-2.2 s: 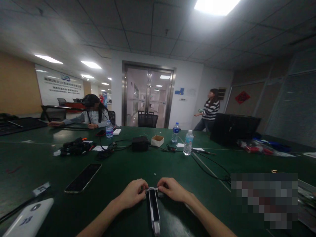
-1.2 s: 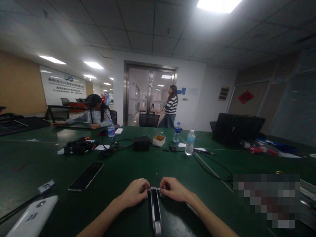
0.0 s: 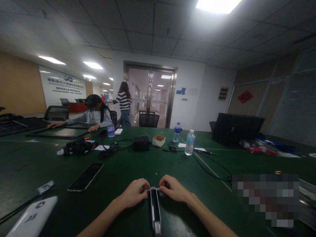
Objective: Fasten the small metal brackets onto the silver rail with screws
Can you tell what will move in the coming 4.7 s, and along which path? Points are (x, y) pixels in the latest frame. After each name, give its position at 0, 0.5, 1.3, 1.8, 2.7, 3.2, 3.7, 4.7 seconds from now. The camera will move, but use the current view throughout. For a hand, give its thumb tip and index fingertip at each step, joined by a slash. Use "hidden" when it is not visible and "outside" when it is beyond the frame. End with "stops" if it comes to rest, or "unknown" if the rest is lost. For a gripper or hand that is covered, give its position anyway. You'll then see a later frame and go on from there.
right hand: (161, 187)/(160, 188) (157, 175)/(152, 169) (164, 179)/(163, 183) (153, 187)/(152, 186) (161, 187)/(158, 186) (164, 193)/(164, 195) (163, 192)/(163, 192) (163, 192)/(163, 192)

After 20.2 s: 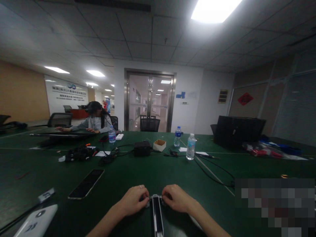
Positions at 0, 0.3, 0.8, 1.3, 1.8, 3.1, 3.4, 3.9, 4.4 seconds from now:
silver rail: (157, 217) (157, 217) (157, 217) (157, 217) (157, 217) (157, 217) (157, 217) (178, 194) (188, 177)
small metal bracket: (148, 205) (147, 204) (147, 204) (147, 204) (147, 204) (147, 205) (146, 204) (166, 179) (180, 167)
right hand: (165, 197)/(163, 200) (165, 198)/(163, 199) (164, 197)/(162, 199) (164, 197)/(162, 199) (164, 197)/(163, 199) (163, 193)/(161, 190) (149, 209)/(147, 195) (174, 181)/(166, 176) (185, 169)/(181, 166)

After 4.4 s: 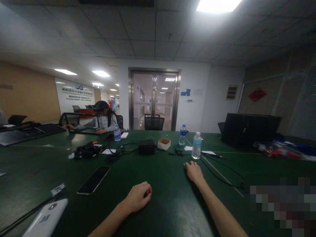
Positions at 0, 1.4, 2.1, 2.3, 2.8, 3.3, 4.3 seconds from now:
right hand: (191, 168)/(186, 165) (192, 165)/(189, 159) (191, 165)/(189, 160) (192, 165)/(189, 161) (192, 165)/(188, 161) (192, 165)/(189, 160) (191, 165)/(189, 159)

